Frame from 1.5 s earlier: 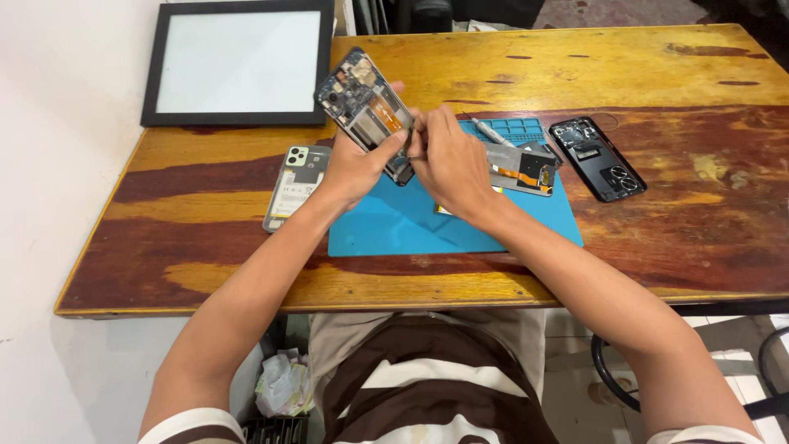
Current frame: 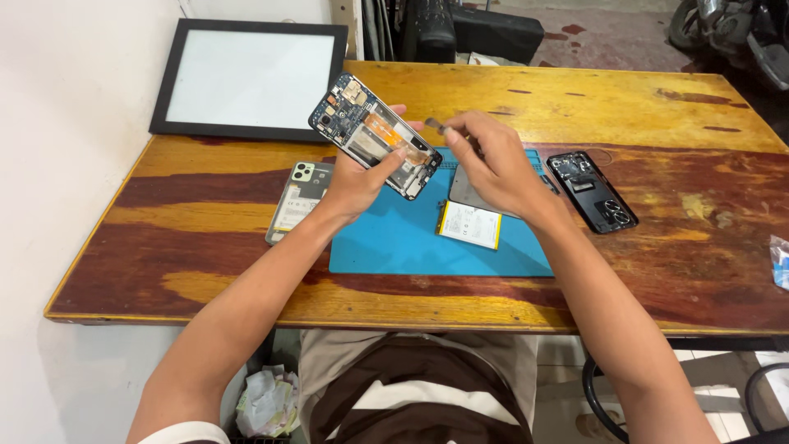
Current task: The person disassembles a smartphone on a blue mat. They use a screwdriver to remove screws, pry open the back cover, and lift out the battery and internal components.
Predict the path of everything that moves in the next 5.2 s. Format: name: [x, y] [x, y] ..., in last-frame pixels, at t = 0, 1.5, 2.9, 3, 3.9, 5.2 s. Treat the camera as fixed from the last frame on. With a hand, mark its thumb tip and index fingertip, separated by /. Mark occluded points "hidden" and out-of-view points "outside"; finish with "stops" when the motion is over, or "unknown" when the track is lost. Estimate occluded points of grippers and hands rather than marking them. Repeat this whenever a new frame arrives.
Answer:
opened smartphone chassis: [375, 136] [366, 131] [392, 174] stops
thin metal pry tool: [451, 133] [440, 156] [441, 151] [441, 152] [433, 153] [429, 153]
left hand: [405, 153]/[401, 110] [394, 151]/[391, 105] [410, 199]/[416, 168] [406, 198]/[414, 167] [405, 198]/[411, 173] [403, 198]/[411, 176]
right hand: [446, 134]/[444, 131] [439, 164]/[423, 146] [436, 142]/[439, 146] [435, 143]/[439, 145] [425, 155]/[431, 144] [423, 160]/[424, 138]

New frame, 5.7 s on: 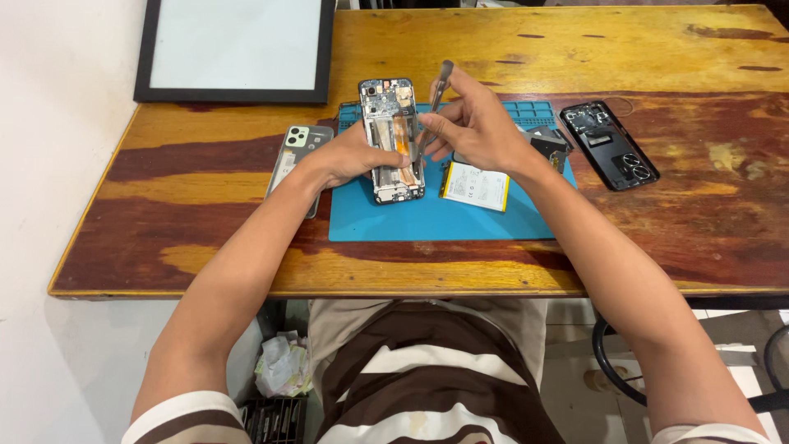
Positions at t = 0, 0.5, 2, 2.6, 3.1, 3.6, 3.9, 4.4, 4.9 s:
opened smartphone chassis: [392, 141] [390, 140] [393, 142] [391, 139] [393, 141] [392, 140] [392, 137] [387, 136] [377, 136]
thin metal pry tool: [433, 111] [431, 112] [432, 119] [431, 119] [432, 118] [450, 131] [447, 123] [445, 127] [431, 122]
left hand: [406, 163]/[413, 134] [407, 161]/[415, 134] [406, 164]/[413, 134] [406, 164]/[414, 137] [406, 164]/[413, 136] [405, 163]/[420, 133] [406, 163]/[421, 134] [400, 163]/[412, 140] [391, 161]/[397, 139]
right hand: [425, 115]/[425, 87] [423, 117]/[423, 80] [427, 124]/[430, 111] [425, 125]/[429, 111] [426, 121]/[429, 110] [443, 138]/[438, 139] [442, 129]/[442, 129] [430, 135]/[446, 126] [413, 137]/[409, 144]

